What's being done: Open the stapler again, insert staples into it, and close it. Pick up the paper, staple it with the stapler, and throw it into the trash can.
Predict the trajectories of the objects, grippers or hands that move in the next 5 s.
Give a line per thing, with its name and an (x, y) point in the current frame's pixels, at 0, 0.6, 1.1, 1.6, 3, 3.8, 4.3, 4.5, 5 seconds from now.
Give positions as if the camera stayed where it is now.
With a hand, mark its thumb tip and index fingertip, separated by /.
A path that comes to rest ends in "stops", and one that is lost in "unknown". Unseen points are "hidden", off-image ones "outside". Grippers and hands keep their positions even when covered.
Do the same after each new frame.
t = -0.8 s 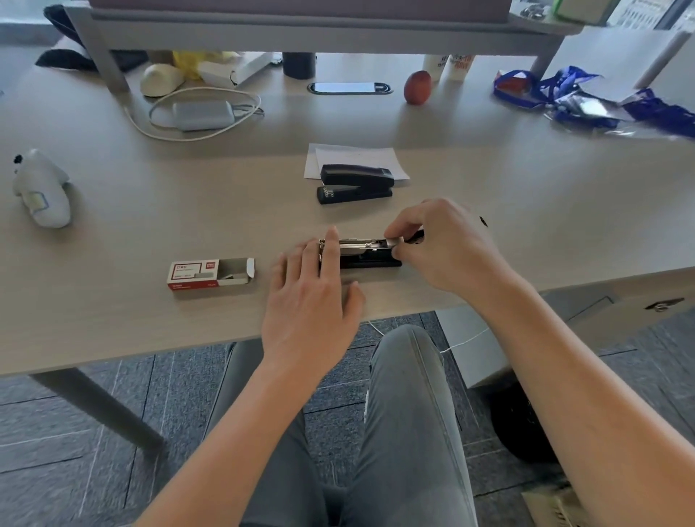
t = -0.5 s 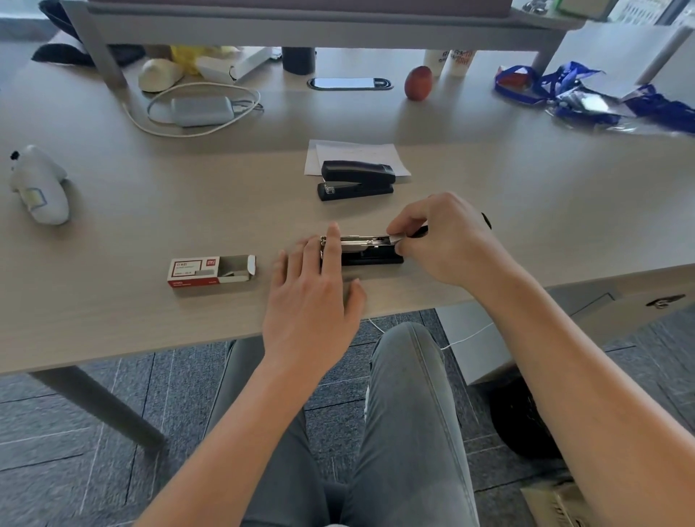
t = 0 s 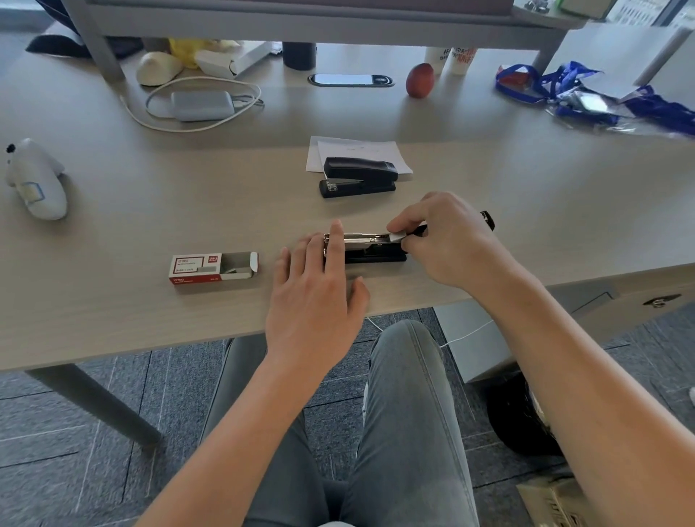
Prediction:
black stapler: (372, 249) (371, 250) (358, 251) (384, 246) (380, 223) (429, 200) (431, 200) (437, 200) (465, 228)
strip of silver staples: (396, 236) (371, 239) (365, 239) (359, 239) hidden hidden hidden hidden hidden
white paper sheet: (364, 151) (364, 151) (364, 151) (364, 151) (364, 151) (393, 152) (420, 101) (424, 91) (393, 152)
left hand: (357, 276)/(329, 223) (346, 282)/(315, 232) (347, 284)/(315, 235) (346, 282)/(333, 231) (362, 221)/(346, 174) (385, 161)/(390, 153) (406, 102)/(397, 112) (396, 53)/(400, 62) (354, 125)/(372, 110)
right hand: (408, 233)/(390, 222) (395, 245)/(381, 237) (368, 245)/(335, 235) (439, 247)/(442, 252) (394, 239)/(384, 210) (437, 213)/(434, 192) (438, 214)/(439, 193) (440, 218)/(446, 197) (467, 209)/(454, 218)

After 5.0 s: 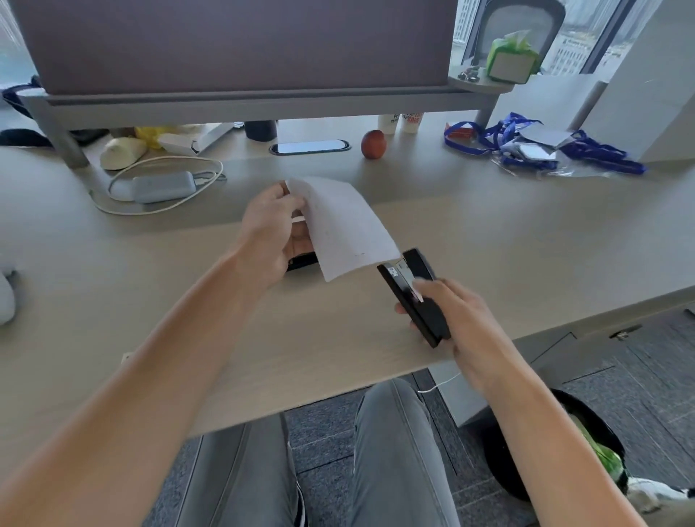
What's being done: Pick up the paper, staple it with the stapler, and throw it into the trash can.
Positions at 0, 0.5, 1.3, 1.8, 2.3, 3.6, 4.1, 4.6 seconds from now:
black stapler: (416, 298) (400, 320) (395, 322) (380, 321) (350, 295) hidden (317, 278) (317, 278)
white paper sheet: (343, 227) (327, 270) (337, 280) (324, 278) (271, 246) (423, 301) (487, 328) outside
left hand: (301, 208)/(318, 193) (294, 238)/(313, 230) (317, 288)/(318, 276) (299, 289)/(300, 280) (240, 264)/(247, 248) (367, 279)/(382, 287) (431, 296)/(441, 305) (658, 405)/(688, 423)
right hand: (415, 281)/(406, 287) (386, 300)/(366, 324) (379, 311)/(367, 318) (355, 312)/(350, 326) (350, 320)/(345, 308) (471, 279)/(472, 299) (550, 332)/(543, 331) outside

